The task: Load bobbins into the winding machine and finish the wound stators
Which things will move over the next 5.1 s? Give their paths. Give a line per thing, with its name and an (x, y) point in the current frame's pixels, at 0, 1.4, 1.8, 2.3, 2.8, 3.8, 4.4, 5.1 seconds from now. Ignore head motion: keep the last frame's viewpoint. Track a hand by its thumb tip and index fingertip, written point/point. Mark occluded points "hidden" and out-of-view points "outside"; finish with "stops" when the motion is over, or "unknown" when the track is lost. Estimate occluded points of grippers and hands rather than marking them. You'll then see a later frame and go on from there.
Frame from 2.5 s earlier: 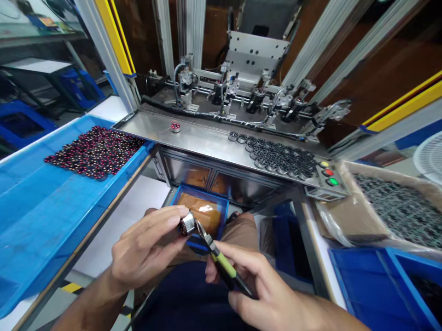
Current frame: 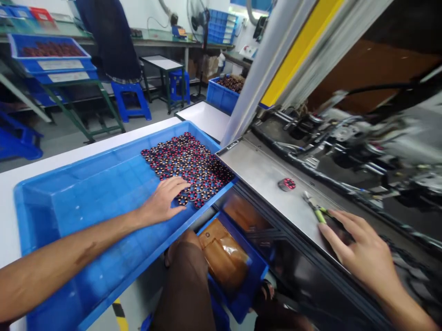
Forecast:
green-handled wire cutters: (320, 216) (378, 269) stops
stator with red windings: (287, 185) hidden hidden hidden hidden outside hidden hidden

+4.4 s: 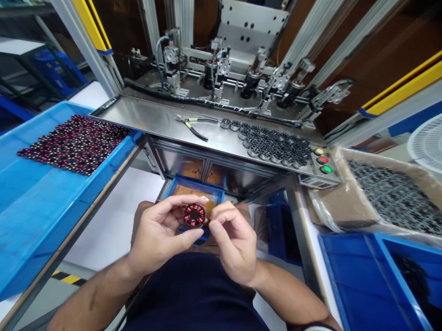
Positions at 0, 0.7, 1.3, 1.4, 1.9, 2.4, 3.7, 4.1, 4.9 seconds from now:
stator with red windings: (194, 215) (193, 223) (189, 217) (188, 219) (191, 228) (189, 229) (196, 230) (196, 223) (200, 221)
left hand: (203, 229)/(202, 202) (197, 229)/(199, 207) (197, 228)/(196, 202) (197, 229)/(196, 204) (195, 238)/(199, 212) (195, 241)/(202, 214) (206, 242)/(202, 212) (204, 236)/(195, 205) (175, 232)/(192, 229)
right hand: (214, 223)/(214, 229) (214, 215)/(216, 214) (202, 232)/(207, 224) (208, 226)/(209, 231) (214, 224)/(213, 232) (212, 230)/(209, 231) (215, 243)/(215, 238) (215, 228)/(208, 231) (220, 218)/(215, 226)

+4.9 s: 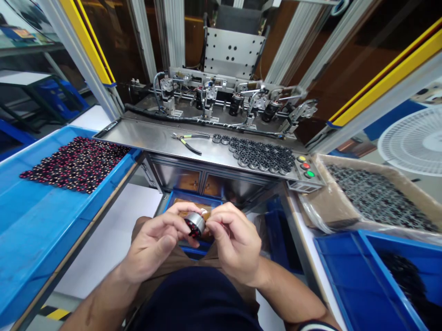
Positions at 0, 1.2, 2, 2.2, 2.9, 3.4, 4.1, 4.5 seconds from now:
stator with red windings: (195, 224) (199, 235) (200, 242) (202, 235) (204, 231) (202, 243) (187, 245) (194, 239)
left hand: (174, 236)/(188, 232) (200, 249)/(189, 223) (191, 264)/(190, 218) (183, 230)/(212, 242) (201, 242)/(206, 226) (176, 214)/(205, 225) (186, 219)/(207, 252) (175, 221)/(194, 211)
right hand: (212, 221)/(208, 228) (210, 222)/(210, 235) (214, 233)/(210, 240) (217, 240)/(213, 240) (217, 240)/(213, 235) (220, 233)/(209, 238) (209, 233)/(196, 239) (215, 226)/(209, 234)

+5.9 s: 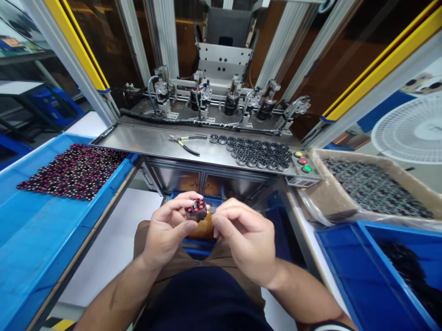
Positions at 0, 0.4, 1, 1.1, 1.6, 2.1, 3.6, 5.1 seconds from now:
green-handled wire cutters: (184, 142) (184, 142) (184, 142) (184, 142) (184, 142) (184, 142) (184, 142) (211, 241)
stator with red windings: (196, 211) (193, 208) (203, 224) (204, 225) (202, 221) (202, 228) (137, 202) (187, 212)
left hand: (196, 224)/(192, 205) (191, 222)/(188, 203) (200, 238)/(197, 203) (205, 241)/(205, 210) (203, 235)/(205, 207) (194, 241)/(207, 212) (142, 212)/(133, 191) (189, 225)/(187, 201)
right hand: (214, 215)/(215, 231) (201, 225)/(201, 233) (205, 233)/(206, 211) (207, 232)/(209, 213) (216, 226)/(216, 232) (214, 237)/(218, 232) (185, 150)/(186, 141) (213, 253)/(200, 226)

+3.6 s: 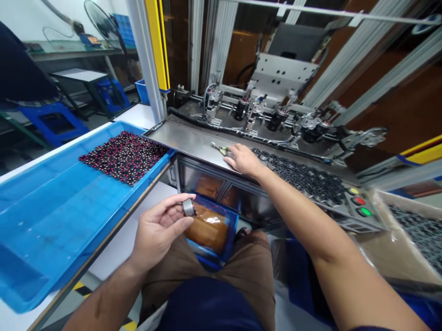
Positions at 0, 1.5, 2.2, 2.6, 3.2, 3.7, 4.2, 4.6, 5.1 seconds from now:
green-handled wire cutters: (224, 151) (263, 270) (260, 269) (258, 267) (257, 265) (274, 264) (276, 289) (271, 287) (265, 284)
stator with red windings: (189, 208) (237, 233) (233, 234) (233, 234) (236, 242) (233, 239) (236, 245) stops
left hand: (191, 218)/(189, 196) (236, 246)/(240, 221) (229, 243)/(236, 232) (227, 244)/(236, 233) (228, 250)/(240, 240) (224, 246)/(238, 235) (222, 251)/(244, 239) (219, 254)/(243, 245) (218, 255)/(241, 245)
right hand: (224, 159)/(225, 150) (251, 283)/(245, 251) (249, 287)/(244, 246) (249, 281)/(245, 248) (248, 279)/(244, 243) (263, 279)/(259, 243) outside/(258, 268) outside/(257, 269) outside/(246, 272)

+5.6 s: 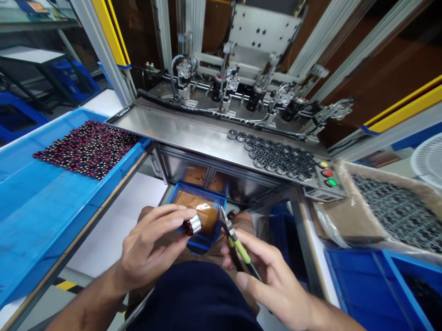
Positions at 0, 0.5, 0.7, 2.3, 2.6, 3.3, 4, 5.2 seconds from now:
green-handled wire cutters: (239, 245) (212, 192) (191, 129) (168, 127) (168, 127) hidden hidden hidden
stator with red windings: (193, 224) (68, 224) (44, 201) hidden hidden hidden hidden hidden
bare metal stator core: hidden hidden hidden hidden hidden hidden (399, 283) outside
left hand: (184, 235)/(188, 218) (72, 225)/(57, 207) (55, 203)/(40, 191) (134, 178)/(139, 167) (297, 208)/(302, 202) (386, 222)/(385, 215) (415, 308)/(404, 279) outside
right hand: (238, 276)/(226, 232) (211, 203)/(205, 181) (192, 144)/(191, 124) unknown

